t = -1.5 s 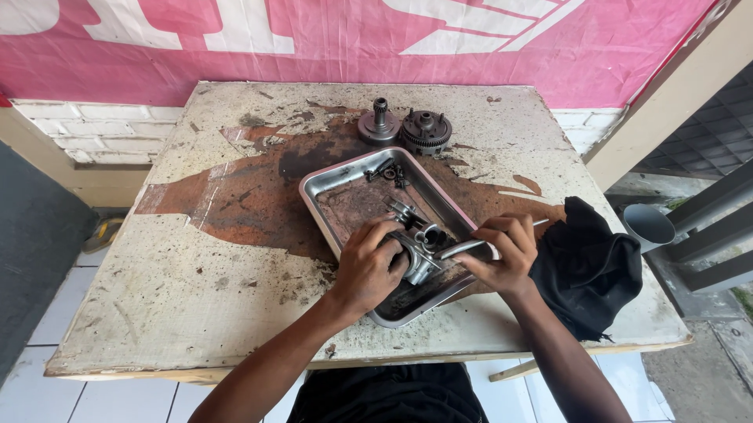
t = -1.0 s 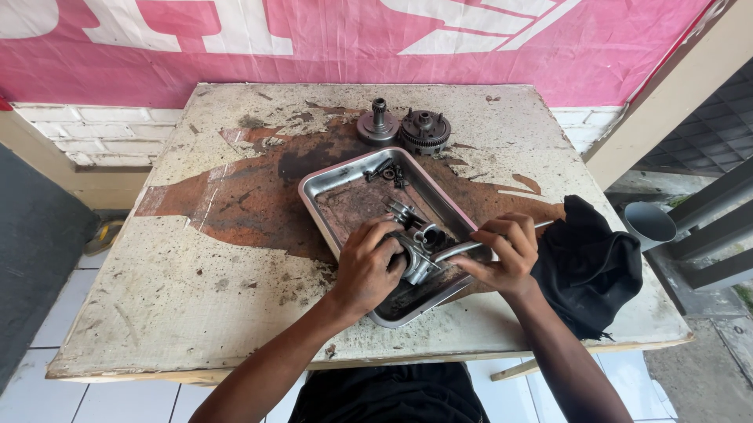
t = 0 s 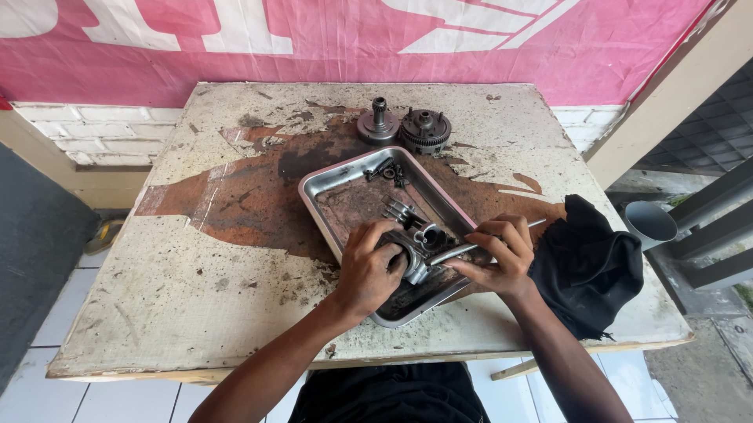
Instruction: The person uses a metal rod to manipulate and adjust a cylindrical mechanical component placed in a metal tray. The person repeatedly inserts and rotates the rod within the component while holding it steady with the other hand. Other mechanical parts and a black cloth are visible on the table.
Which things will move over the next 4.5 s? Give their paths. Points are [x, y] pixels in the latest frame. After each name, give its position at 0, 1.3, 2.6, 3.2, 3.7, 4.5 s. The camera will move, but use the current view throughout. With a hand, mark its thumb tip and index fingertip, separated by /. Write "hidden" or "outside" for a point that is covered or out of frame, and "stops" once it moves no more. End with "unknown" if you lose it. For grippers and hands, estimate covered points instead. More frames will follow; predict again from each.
right hand: [447, 261]/[467, 239] [451, 257]/[474, 238] [433, 263]/[452, 236] stops

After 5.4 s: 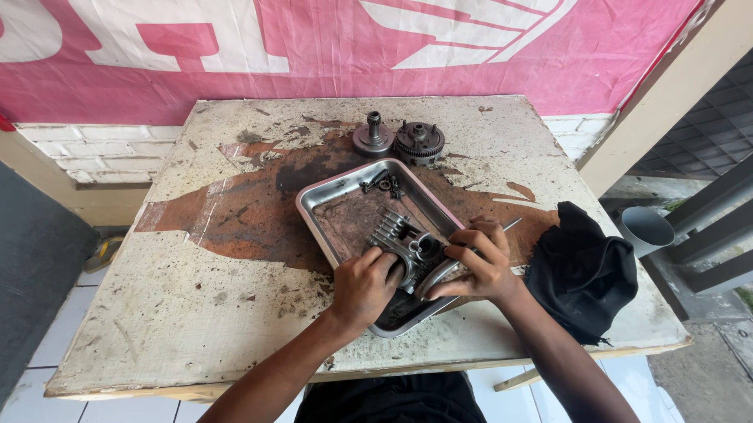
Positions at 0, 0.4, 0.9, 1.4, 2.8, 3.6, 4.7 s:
bent metal rod: [465, 256] [461, 256] [468, 248] [472, 239] [474, 238] [475, 240] [454, 256]
left hand: [402, 265]/[396, 259] [401, 264]/[400, 259] [401, 259]/[400, 258] [408, 262]/[401, 263] [428, 286]/[398, 216] [423, 285]/[409, 221] [419, 287]/[410, 223]
right hand: [426, 293]/[446, 253] [422, 284]/[443, 255] [435, 265]/[458, 242] [439, 259]/[459, 238] [440, 256]/[460, 235] [439, 257]/[462, 236] [419, 273]/[443, 254]

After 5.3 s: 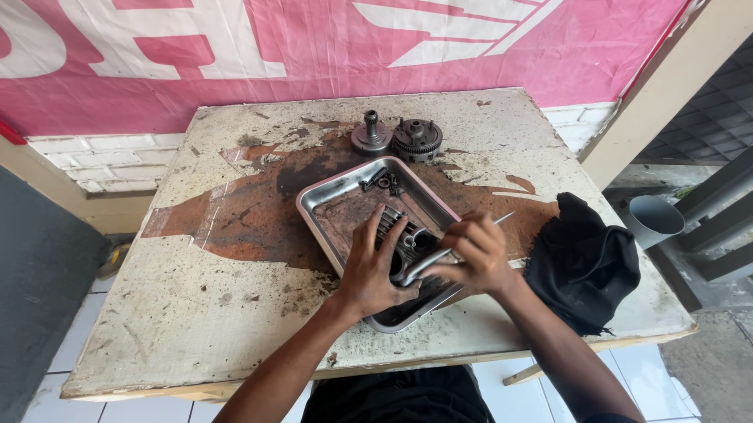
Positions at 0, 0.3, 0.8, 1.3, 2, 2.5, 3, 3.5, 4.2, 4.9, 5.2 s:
bent metal rod: [452, 247] [450, 252] [447, 255] [446, 256] [451, 245] [458, 245] [477, 237] [490, 225] [446, 261] [476, 227] [470, 240]
right hand: [422, 267]/[440, 245] [417, 273]/[436, 249] [414, 276]/[433, 253] [415, 277]/[434, 254] [424, 265]/[442, 242] [429, 264]/[450, 241] [444, 255]/[466, 233] [455, 238]/[479, 221] [414, 283]/[437, 259] [444, 246]/[465, 227] [432, 261]/[456, 240]

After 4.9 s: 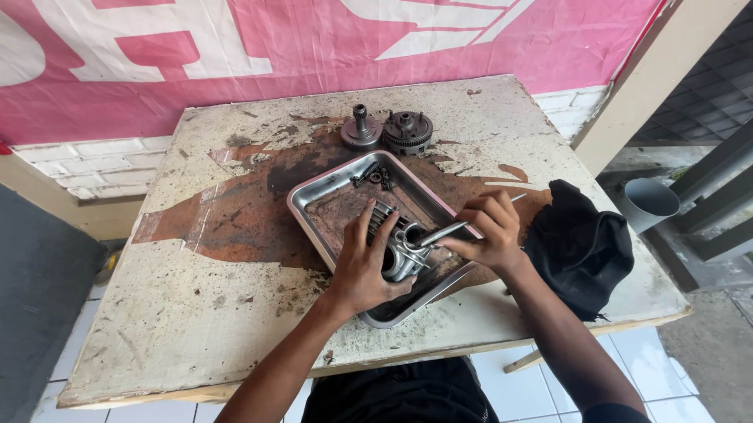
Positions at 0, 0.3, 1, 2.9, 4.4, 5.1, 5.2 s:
bent metal rod: [468, 221] [462, 234] [466, 227] [452, 235] [460, 233] stops
right hand: [437, 241]/[457, 221] [425, 256]/[449, 234] [430, 246]/[452, 226] [422, 259]/[440, 233] [441, 256]/[469, 230] [404, 277]/[440, 230] [403, 275]/[442, 229]

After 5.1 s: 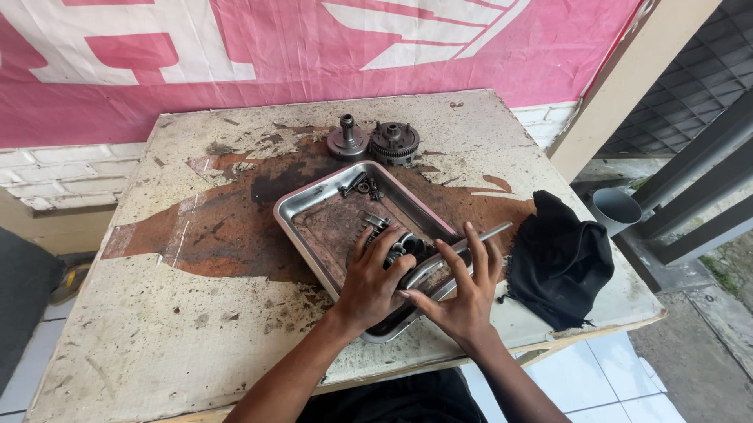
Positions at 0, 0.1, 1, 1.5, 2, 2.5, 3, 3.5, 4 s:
bent metal rod: [454, 248] [454, 251] [452, 246] [453, 245] [448, 252] [452, 243] [459, 233] [460, 234] [438, 246]
left hand: [423, 282]/[410, 260] [423, 279]/[410, 260] [423, 279]/[411, 262] [415, 284]/[410, 240] [424, 297]/[403, 229] [410, 293]/[401, 226] [406, 286]/[400, 227] [408, 291]/[402, 227] [412, 291]/[400, 224]
right hand: [398, 291]/[434, 242] [397, 289]/[436, 242] [396, 291]/[431, 240] [399, 286]/[431, 242] [400, 304]/[420, 258] [404, 294]/[421, 255] [412, 277]/[437, 237] [410, 287]/[432, 245] [405, 308]/[417, 265]

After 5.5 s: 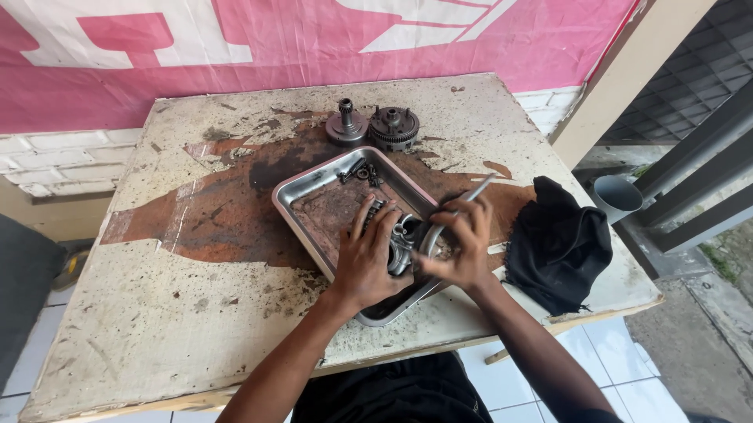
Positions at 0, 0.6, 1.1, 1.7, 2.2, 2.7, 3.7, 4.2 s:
bent metal rod: [453, 210] [445, 227] [444, 229] [464, 210] [462, 213] [449, 219] [452, 216] [444, 226]
right hand: [406, 264]/[429, 224] [401, 282]/[420, 240] [403, 282]/[421, 241] [421, 249]/[441, 215] [416, 259]/[439, 222] [415, 274]/[428, 234] [413, 268]/[432, 227] [406, 283]/[426, 238]

